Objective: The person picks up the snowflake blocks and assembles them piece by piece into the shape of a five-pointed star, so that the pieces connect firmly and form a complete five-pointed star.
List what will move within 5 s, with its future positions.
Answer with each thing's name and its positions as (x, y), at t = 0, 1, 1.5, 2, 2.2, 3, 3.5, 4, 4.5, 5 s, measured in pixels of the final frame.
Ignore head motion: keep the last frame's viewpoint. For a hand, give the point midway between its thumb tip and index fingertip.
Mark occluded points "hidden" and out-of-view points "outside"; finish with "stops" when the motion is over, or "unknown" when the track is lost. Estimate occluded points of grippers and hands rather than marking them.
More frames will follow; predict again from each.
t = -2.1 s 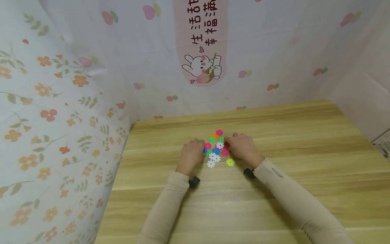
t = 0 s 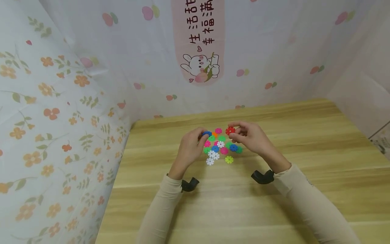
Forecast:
blue snowflake block: (207, 134) (213, 134) (214, 135) stops
red snowflake block: (230, 131) (224, 134) (224, 135) (222, 138) (222, 140) (223, 140) (220, 136) stops
left hand: (211, 136) (217, 137) (219, 138) (218, 141) (216, 144) (219, 143) stops
right hand: (231, 132) (225, 133) (225, 134) (223, 137) (222, 139) (223, 139) (234, 134) (236, 143) (235, 146) (236, 147)

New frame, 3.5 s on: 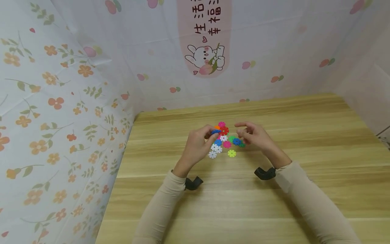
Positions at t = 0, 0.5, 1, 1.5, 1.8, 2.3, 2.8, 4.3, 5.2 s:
red snowflake block: (224, 130) (224, 132) (224, 131) (225, 131) (225, 132) (224, 133) (224, 134) (223, 138) (220, 138)
blue snowflake block: (236, 142) (237, 142) (236, 142) (237, 140) (239, 138) (237, 130) (235, 127) (227, 133) (227, 136)
right hand: (238, 128) (239, 137) (238, 141) (240, 142) (240, 138) (237, 128) (236, 126) (228, 133) (227, 135)

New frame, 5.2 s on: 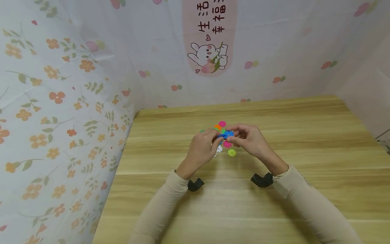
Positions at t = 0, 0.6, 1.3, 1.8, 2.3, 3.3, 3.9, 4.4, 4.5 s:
blue snowflake block: (221, 136) (213, 134) (214, 134) (221, 155) (221, 165) (217, 168) stops
red snowflake block: (222, 138) (220, 138) (221, 138) (225, 160) (225, 169) stops
blue snowflake block: (229, 135) (221, 132) (222, 131) (226, 154) (226, 164) (223, 165) stops
left hand: (225, 139) (217, 137) (217, 137) (223, 154) (222, 164) (214, 156) stops
right hand: (229, 135) (241, 125) (242, 139) (243, 143) (244, 144) stops

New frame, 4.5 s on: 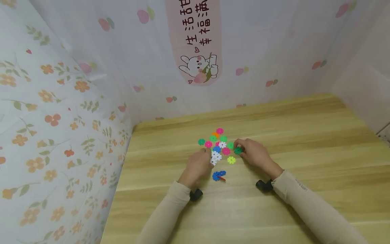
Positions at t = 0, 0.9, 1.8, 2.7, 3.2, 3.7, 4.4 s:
dark green snowflake block: (238, 150) (236, 151) (228, 143) (225, 144) (225, 145) (225, 148) (220, 142)
white snowflake block: (214, 161) (213, 154) (215, 145) (215, 145) (216, 145) (217, 149) (212, 143)
left hand: (213, 161) (215, 160) (219, 148) (218, 147) (218, 149) (219, 152) (215, 145)
right hand: (240, 152) (238, 154) (232, 143) (228, 144) (228, 144) (229, 147) (231, 137)

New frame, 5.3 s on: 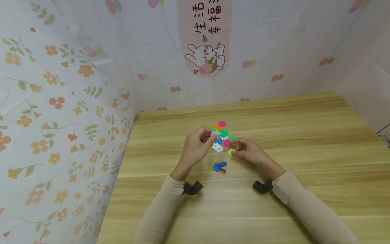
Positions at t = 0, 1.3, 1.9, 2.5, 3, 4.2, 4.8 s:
dark green snowflake block: (224, 134) (224, 133) (225, 134) (226, 134) (226, 134) (228, 142) (227, 144)
white snowflake block: (215, 134) (215, 135) (217, 135) (217, 135) (218, 136) (223, 138) (223, 140)
yellow snowflake block: (232, 152) (234, 152) (238, 147) (241, 139) (242, 135) (232, 137) (231, 139)
left hand: (217, 136) (218, 137) (219, 138) (219, 138) (220, 138) (226, 140) (226, 144)
right hand: (233, 149) (235, 154) (238, 148) (240, 139) (242, 136) (233, 137) (232, 140)

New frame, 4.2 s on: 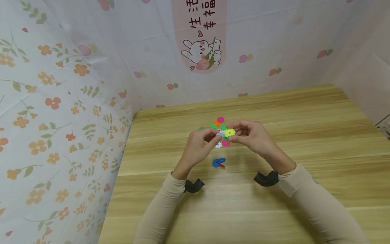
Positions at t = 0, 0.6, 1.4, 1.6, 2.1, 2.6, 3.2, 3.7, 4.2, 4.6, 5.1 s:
dark green snowflake block: (225, 138) (225, 140) (224, 141) (224, 141) (220, 151) (220, 155) stops
white snowflake block: (220, 134) (220, 136) (217, 139) (216, 137) (215, 147) (215, 152) (215, 155) stops
yellow snowflake block: (230, 133) (229, 135) (225, 137) (222, 136) (220, 145) (219, 150) stops
left hand: (224, 137) (223, 140) (221, 141) (219, 138) (217, 146) (216, 151) (217, 153) (215, 143) (217, 141) (217, 143) (218, 146)
right hand: (230, 133) (229, 136) (225, 138) (227, 132) (240, 121) (237, 128) (234, 134) stops

